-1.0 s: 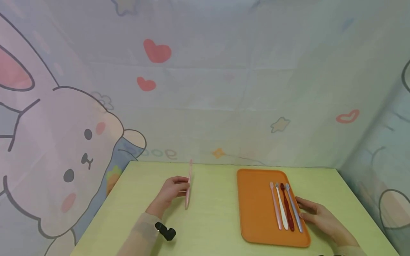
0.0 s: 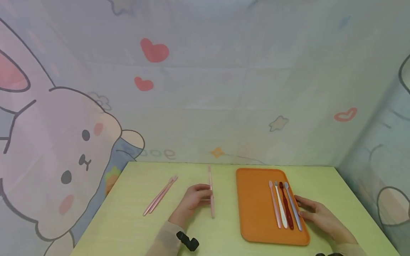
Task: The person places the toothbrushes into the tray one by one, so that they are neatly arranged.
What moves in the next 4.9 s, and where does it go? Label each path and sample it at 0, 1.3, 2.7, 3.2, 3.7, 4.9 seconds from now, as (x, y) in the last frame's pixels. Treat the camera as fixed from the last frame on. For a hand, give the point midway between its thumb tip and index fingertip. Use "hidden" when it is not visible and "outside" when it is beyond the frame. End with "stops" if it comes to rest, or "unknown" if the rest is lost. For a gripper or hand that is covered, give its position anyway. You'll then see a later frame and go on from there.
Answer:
pink toothbrush: (211, 193) (242, 197) (266, 203) stops
left hand: (210, 186) (239, 191) (262, 196) stops

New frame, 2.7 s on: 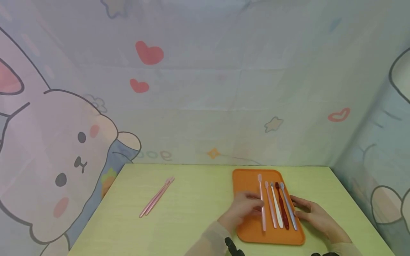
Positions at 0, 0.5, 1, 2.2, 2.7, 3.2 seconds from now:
left hand: (258, 196) (260, 196) (259, 197) (260, 198) (258, 197) (246, 193)

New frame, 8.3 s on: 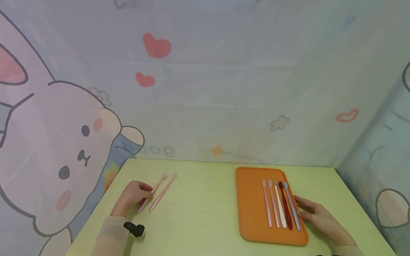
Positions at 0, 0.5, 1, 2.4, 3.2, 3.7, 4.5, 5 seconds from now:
pink toothbrush: (152, 193) (154, 190) (165, 184) (227, 196) (242, 196) (252, 198) (260, 202) (260, 203)
left hand: (155, 190) (157, 186) (168, 179) (226, 190) (239, 193) (249, 195) (256, 197) (256, 198)

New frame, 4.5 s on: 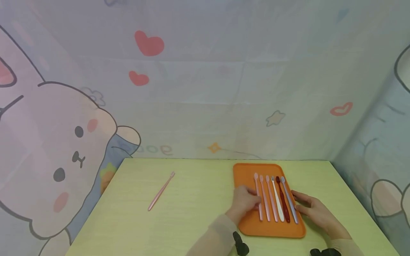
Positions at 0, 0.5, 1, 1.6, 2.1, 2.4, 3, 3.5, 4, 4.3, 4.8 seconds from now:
left hand: (254, 193) (254, 194) (255, 195) (255, 194) (251, 189) (234, 186) (191, 186) (170, 185) (157, 185) (155, 184) (160, 184)

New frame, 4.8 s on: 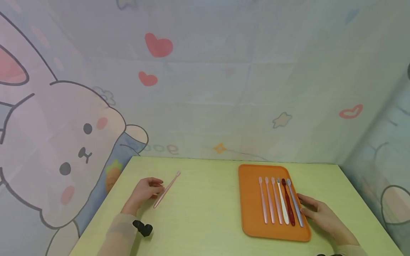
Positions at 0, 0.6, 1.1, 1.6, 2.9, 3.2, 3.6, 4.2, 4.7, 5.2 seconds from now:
pink toothbrush: (167, 190) (166, 185) (164, 185) (165, 186) (166, 180) (164, 181) (166, 181) (170, 180) (177, 179) (199, 180)
left hand: (165, 182) (169, 185) (169, 186) (169, 187) (170, 179) (170, 179) (171, 178) (174, 178) (180, 178) (199, 180)

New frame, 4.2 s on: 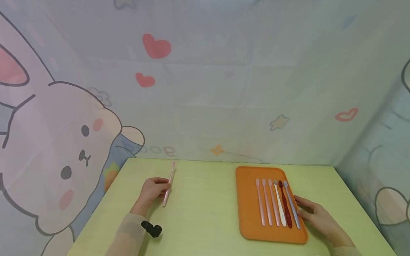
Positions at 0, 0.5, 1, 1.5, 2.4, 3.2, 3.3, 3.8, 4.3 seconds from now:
pink toothbrush: (169, 185) (175, 185) (197, 187) (210, 189) (235, 194) (249, 198) (250, 198) (253, 199) (252, 201)
left hand: (171, 180) (177, 180) (197, 182) (210, 183) (233, 188) (245, 193) (246, 193) (249, 194) (249, 196)

